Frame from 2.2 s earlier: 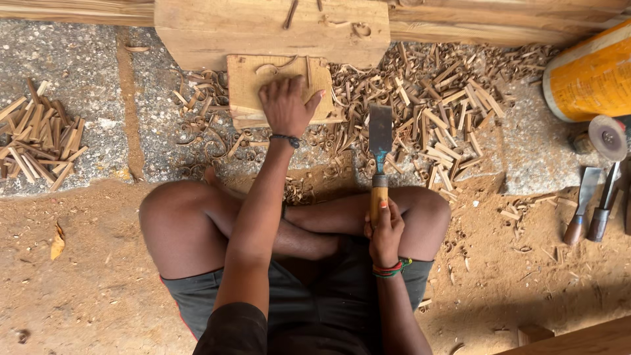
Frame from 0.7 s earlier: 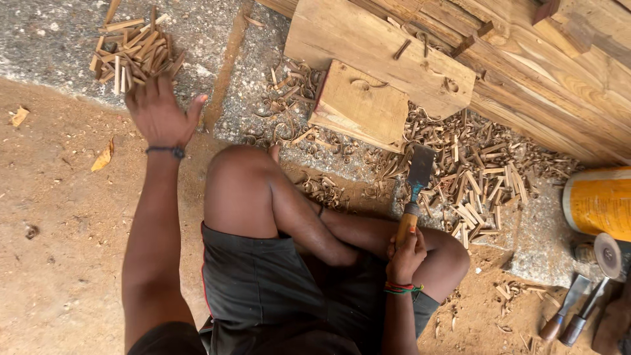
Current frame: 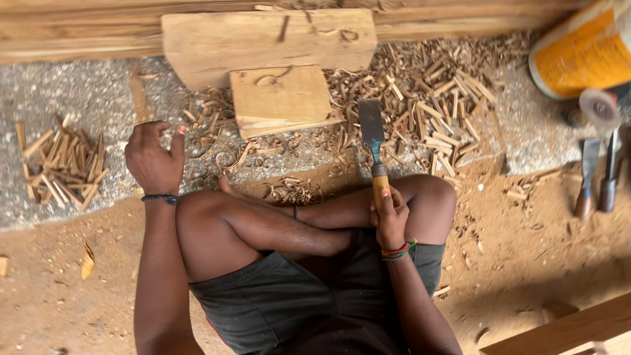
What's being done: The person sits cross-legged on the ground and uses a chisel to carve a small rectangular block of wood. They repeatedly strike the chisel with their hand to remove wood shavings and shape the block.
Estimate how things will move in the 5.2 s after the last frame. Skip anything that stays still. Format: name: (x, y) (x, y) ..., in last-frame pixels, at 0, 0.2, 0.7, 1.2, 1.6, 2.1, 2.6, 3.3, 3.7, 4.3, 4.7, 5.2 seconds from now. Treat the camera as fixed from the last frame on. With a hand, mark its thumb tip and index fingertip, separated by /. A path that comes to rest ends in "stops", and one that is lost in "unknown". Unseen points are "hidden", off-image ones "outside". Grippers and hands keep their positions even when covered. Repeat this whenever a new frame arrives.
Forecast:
wide chisel with wooden handle: (377, 160) (400, 163) (402, 161) (408, 164) (436, 170) (476, 172) (479, 171) (448, 168) (454, 165) (452, 166) (388, 146) (349, 144)
small wooden peg: hidden hidden hidden hidden hidden hidden (387, 109) (292, 86) (291, 87) (294, 89) (306, 75) (301, 69)
long curled wood shaving: (274, 77) (274, 77) (382, 94) hidden hidden hidden hidden hidden hidden hidden hidden hidden
left hand: (178, 129)/(166, 129) (208, 106)/(189, 93) (377, 101)/(371, 89) (374, 99)/(375, 94) (432, 90)/(433, 86) (442, 114)/(446, 107) (383, 106)/(385, 95) (287, 84)/(274, 76) (293, 91)/(271, 71) (296, 95)/(290, 84) (310, 75)/(298, 75) (311, 64)/(295, 67)
right hand: (385, 190)/(378, 185) (396, 197)/(392, 191) (393, 198)/(391, 190) (400, 200)/(396, 190) (425, 207)/(424, 195) (457, 199)/(451, 190) (453, 198)/(452, 191) (424, 198)/(424, 195) (431, 195)/(432, 193) (425, 199)/(428, 193) (373, 188)/(381, 177) (346, 185)/(350, 176)

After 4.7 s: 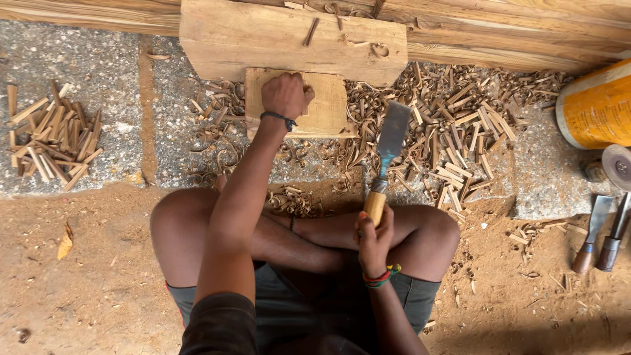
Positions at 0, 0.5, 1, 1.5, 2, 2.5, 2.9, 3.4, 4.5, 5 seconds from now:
wide chisel with wooden handle: (383, 172) (344, 164) (344, 167) (337, 166) (332, 165) (324, 157) (320, 148) (315, 136) (335, 134) (380, 162)
left hand: (309, 89)/(296, 88) (311, 79)/(294, 79) (305, 106)/(297, 79) (367, 153)/(364, 125) (369, 156)/(353, 152) (363, 146)/(341, 147) (361, 138)/(345, 136) (358, 128)/(343, 126) (351, 130)/(343, 123) (303, 111)/(296, 84)
right hand: (364, 213)/(373, 202) (337, 207)/(342, 197) (336, 209)/(352, 186) (340, 204)/(349, 180) (341, 198)/(343, 179) (327, 188)/(333, 170) (320, 178)/(327, 160) (311, 161)/(321, 142) (345, 161)/(347, 144) (382, 197)/(390, 179)

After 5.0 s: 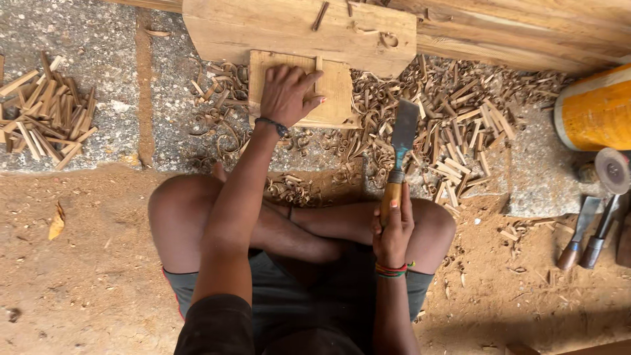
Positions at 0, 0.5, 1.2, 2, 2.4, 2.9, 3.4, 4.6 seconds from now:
wide chisel with wooden handle: (397, 165) (346, 153) (342, 139) (364, 129) (375, 167) (358, 167) (355, 163) (343, 165)
small wooden peg: (318, 69) (331, 72) (331, 72) (331, 72) (321, 73) (330, 73) stops
left hand: (322, 100)/(318, 69) (372, 131)/(373, 92) (381, 136)/(384, 93) (362, 134)/(366, 106) (324, 104)/(319, 74) (336, 100)/(333, 87) (334, 102)/(335, 72) (375, 156)/(372, 136)
right hand: (396, 201)/(405, 183) (350, 190)/(356, 170) (344, 170)/(348, 151) (377, 162)/(375, 143) (377, 207)/(384, 185) (357, 205)/(367, 184) (353, 200)/(364, 179) (351, 204)/(353, 182)

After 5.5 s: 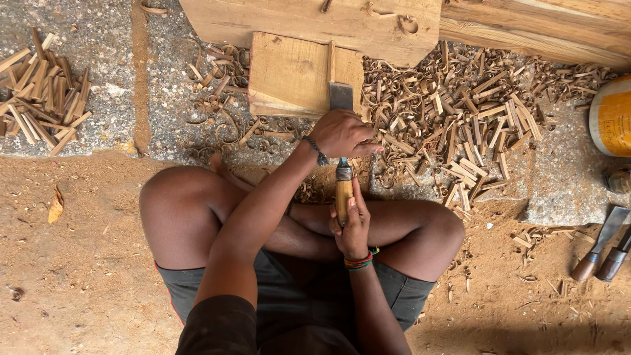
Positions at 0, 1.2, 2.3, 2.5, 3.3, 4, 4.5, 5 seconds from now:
wide chisel with wooden handle: (343, 159) (343, 157) (358, 155) (351, 157) (354, 156) (355, 156) (347, 155) (348, 145)
left hand: (379, 151)/(361, 141) (380, 144)/(360, 138) (387, 135)/(366, 137) (384, 141)/(361, 142) (385, 139)/(365, 138) (385, 134)/(367, 137) (380, 142)/(359, 139) (377, 140)/(364, 131)
right hand: (352, 196)/(354, 175) (351, 196)/(354, 176) (372, 187)/(373, 170) (363, 191)/(365, 174) (368, 189)/(365, 173) (370, 186)/(365, 171) (352, 188)/(355, 169) (350, 179)/(352, 160)

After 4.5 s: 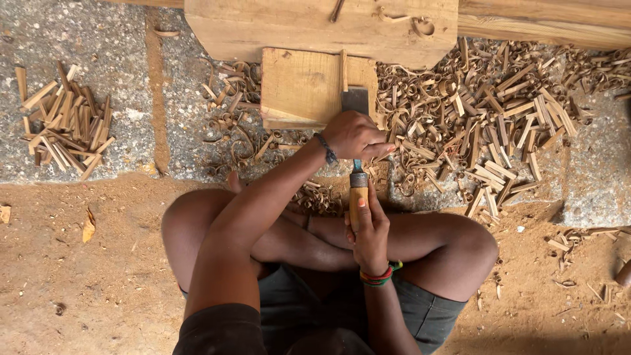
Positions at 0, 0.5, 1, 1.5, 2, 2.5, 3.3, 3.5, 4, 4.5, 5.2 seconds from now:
wide chisel with wooden handle: (357, 165) (357, 155) (359, 155) (358, 146) (372, 156) (355, 175) (355, 173) (355, 172) (354, 168) (356, 165) (357, 154)
left hand: (390, 150)/(369, 148) (388, 148)/(374, 139) (393, 147)/(380, 142) (393, 145)/(391, 138) (410, 160)/(398, 149) (394, 169)/(377, 164) (393, 167)/(379, 161) (394, 166)/(380, 161) (391, 157)/(370, 158) (394, 156)/(374, 153) (398, 149)/(376, 146)
right hand: (363, 200)/(366, 179) (361, 190)/(363, 170) (363, 188)/(367, 169) (361, 184)/(364, 164) (373, 196)/(384, 170) (359, 214)/(372, 190) (363, 211)/(368, 187) (364, 210)/(369, 186) (362, 207)/(366, 184) (362, 203)/(366, 180) (360, 193)/(364, 171)

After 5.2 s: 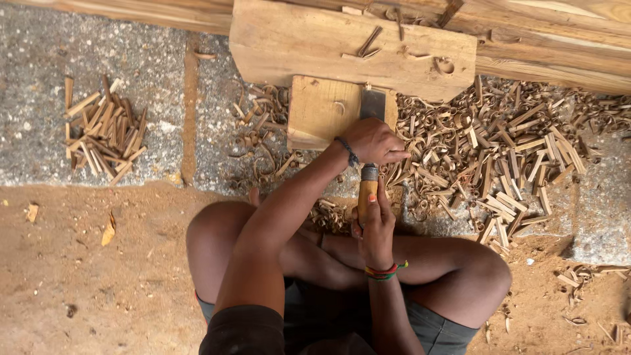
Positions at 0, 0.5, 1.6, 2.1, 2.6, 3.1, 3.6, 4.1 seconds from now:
wide chisel with wooden handle: (370, 161) (379, 160) (401, 195) (407, 185) (378, 177) (373, 172) (370, 171) (367, 168)
small wooden peg: (368, 88) hidden (359, 85) stops
left hand: (407, 157)/(386, 155) (399, 154)/(392, 147) (362, 116)/(363, 84) (406, 154)/(408, 114) (412, 180)/(389, 172) (409, 165)/(391, 162) (409, 158)/(408, 153) (409, 154)/(394, 153)
right hand: (372, 196)/(376, 177) (388, 191)/(381, 176) (394, 234)/(392, 221) (412, 227)/(405, 214) (386, 212)/(381, 197) (377, 206)/(374, 197) (368, 205)/(361, 201) (367, 199)/(359, 203)

